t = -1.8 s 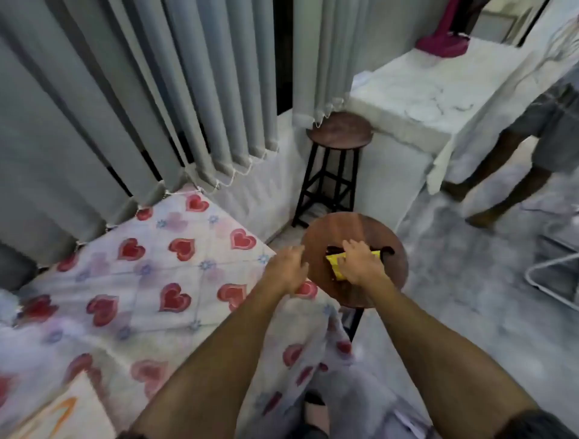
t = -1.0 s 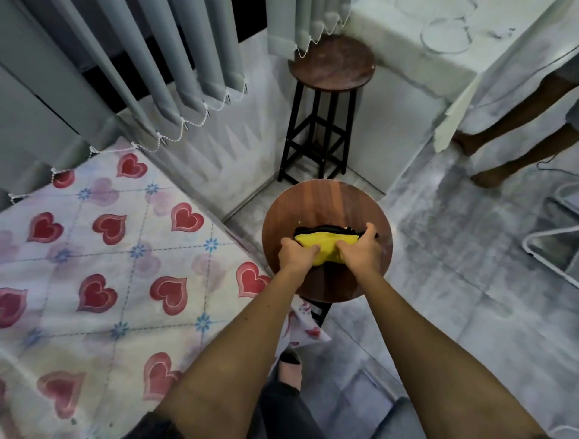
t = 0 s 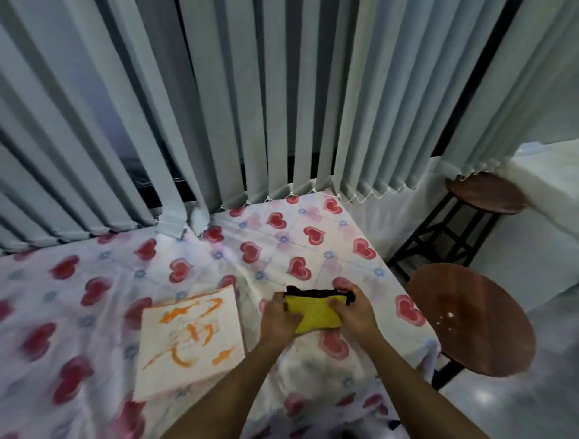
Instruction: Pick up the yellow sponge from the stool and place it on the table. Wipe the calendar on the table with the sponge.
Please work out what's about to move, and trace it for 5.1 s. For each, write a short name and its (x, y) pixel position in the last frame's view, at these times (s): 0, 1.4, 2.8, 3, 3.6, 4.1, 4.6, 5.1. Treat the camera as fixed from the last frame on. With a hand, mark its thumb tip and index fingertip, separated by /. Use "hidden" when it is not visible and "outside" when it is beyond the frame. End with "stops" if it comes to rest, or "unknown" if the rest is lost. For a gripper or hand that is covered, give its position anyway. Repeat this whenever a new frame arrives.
yellow sponge with black trim: (316, 310) (299, 325) (191, 330) (191, 315) (190, 307) (197, 304) (185, 307) (158, 317)
left hand: (299, 314)/(288, 295) (169, 359)/(136, 338) (163, 387)/(137, 357) (162, 387)/(137, 357) (163, 384)/(141, 360) stops
right hand: (331, 302)/(336, 288) (302, 340)/(288, 310) (184, 348)/(184, 324) (188, 328)/(190, 300) (190, 320)/(195, 290) (196, 317)/(203, 287) (185, 323)/(187, 294) (163, 331)/(155, 307)

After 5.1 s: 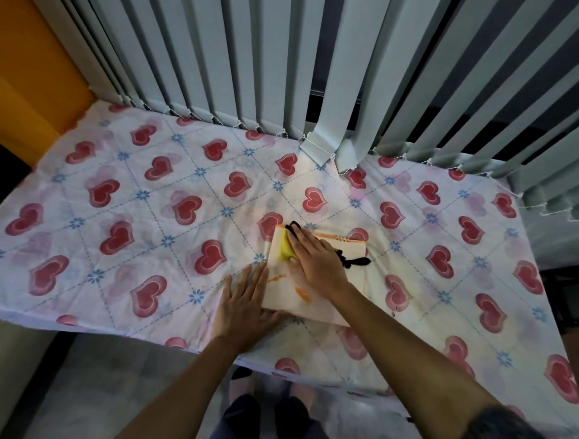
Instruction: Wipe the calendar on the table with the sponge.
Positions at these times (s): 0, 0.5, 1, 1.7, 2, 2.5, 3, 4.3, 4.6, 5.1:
yellow sponge with black trim: (293, 243) (281, 247) (285, 252) (284, 266) (289, 278) (298, 285) (321, 292) (358, 245) (343, 279) (346, 248)
left hand: (285, 308)/(264, 271) (287, 308)/(261, 269) (285, 310)/(254, 272) (283, 311)/(251, 282) (287, 309)/(253, 278) (286, 302)/(272, 273) (282, 302)/(273, 268) (317, 293)/(312, 263) (317, 291)/(311, 261) (282, 302)/(271, 258)
right hand: (292, 257)/(291, 230) (283, 260)/(279, 232) (283, 268)/(281, 242) (285, 279)/(277, 266) (288, 295)/(279, 285) (293, 304)/(286, 290) (317, 309)/(311, 301) (346, 255)/(350, 234) (335, 299)/(337, 275) (340, 257)/(350, 246)

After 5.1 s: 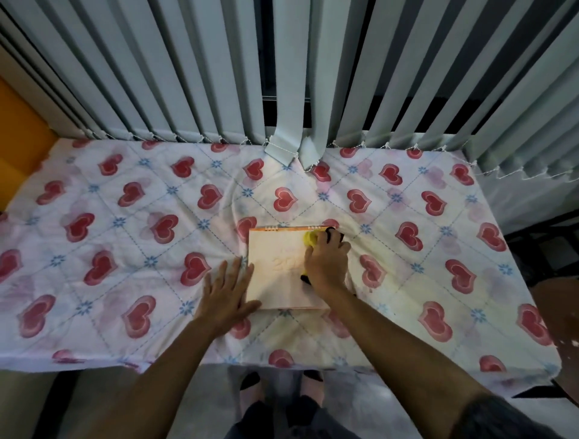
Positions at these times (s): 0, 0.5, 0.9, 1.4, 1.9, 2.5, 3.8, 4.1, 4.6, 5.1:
yellow sponge with black trim: (318, 239) (326, 235) (297, 235) (263, 262) (259, 258) (289, 274) (264, 295) (339, 292) (262, 288) (326, 292)
left hand: (263, 300)/(249, 261) (261, 302)/(248, 262) (261, 299)/(246, 261) (262, 299)/(237, 260) (262, 300)/(239, 261) (262, 301)/(250, 264) (266, 312)/(250, 262) (266, 311)/(249, 261) (267, 312)/(249, 261) (286, 289)/(269, 252)
right hand: (314, 248)/(322, 237) (321, 251)/(331, 228) (295, 251)/(299, 229) (272, 278)/(258, 270) (267, 274)/(254, 265) (294, 287)/(282, 281) (277, 305)/(261, 299) (350, 308)/(334, 297) (269, 303)/(257, 292) (335, 309)/(318, 293)

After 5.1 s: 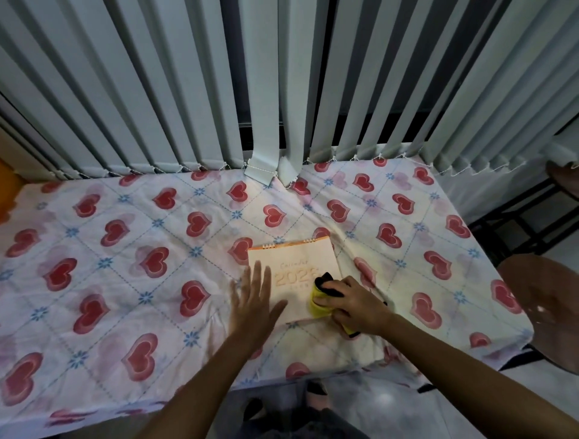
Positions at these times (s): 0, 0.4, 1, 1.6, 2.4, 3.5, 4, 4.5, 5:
yellow sponge with black trim: (323, 297) (321, 257) (330, 285) (288, 253) (298, 275) (329, 282) (339, 292) (268, 306) (283, 303)
left hand: (286, 299)/(264, 266) (294, 293)/(280, 265) (295, 292)/(278, 262) (267, 311)/(243, 280) (277, 320)/(242, 279) (275, 322)/(245, 279) (275, 321)/(244, 281) (270, 326)/(242, 288) (265, 325)/(239, 288)
right hand: (334, 312)/(316, 299) (321, 266)/(315, 251) (342, 303)/(327, 292) (294, 272)/(286, 257) (310, 284)/(297, 280) (334, 297)/(324, 285) (345, 315)/(335, 302) (281, 305)/(260, 310) (293, 318)/(283, 312)

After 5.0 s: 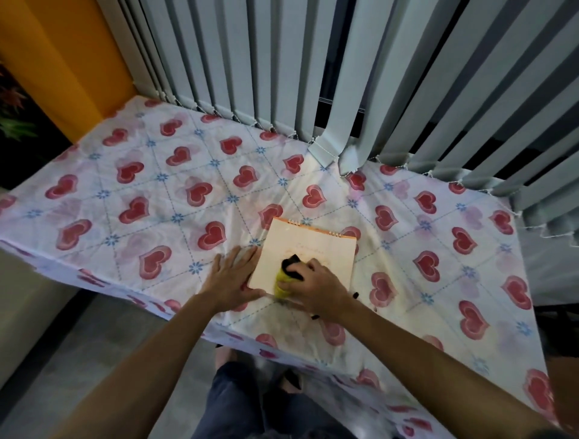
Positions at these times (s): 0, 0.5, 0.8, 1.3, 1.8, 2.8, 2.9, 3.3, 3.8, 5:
yellow sponge with black trim: (288, 277) (287, 232) (273, 241) (317, 234) (318, 237) (325, 256) (321, 280) (306, 238) (313, 238) (306, 288)
left hand: (264, 289)/(256, 245) (256, 276)/(255, 248) (256, 279)/(252, 258) (257, 278)/(262, 251) (298, 271)/(292, 241) (298, 269)/(290, 239) (283, 260)/(275, 233) (267, 270)/(264, 243) (268, 271)/(264, 243) (267, 291)/(259, 243)
right hand: (291, 295)/(285, 284) (287, 243)/(280, 232) (275, 257)/(269, 243) (320, 253)/(317, 238) (318, 255)/(316, 241) (321, 265)/(318, 253) (316, 295)/(313, 278) (310, 242)/(300, 232) (315, 247)/(304, 237) (310, 304)/(301, 295)

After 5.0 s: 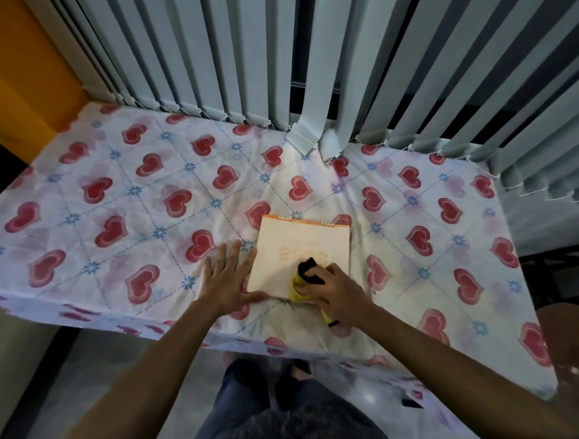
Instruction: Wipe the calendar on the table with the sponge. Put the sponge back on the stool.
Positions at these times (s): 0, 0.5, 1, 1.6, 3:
yellow sponge with black trim: (306, 283) (350, 276) (341, 252) (347, 261) outside
left hand: (267, 292)/(251, 245) (275, 263)/(257, 232) (335, 234)/(339, 240) (334, 240)/(334, 246) outside
right hand: (312, 298)/(302, 291) (351, 290)/(340, 271) (341, 260)/(353, 221) (374, 239)/(378, 242) outside

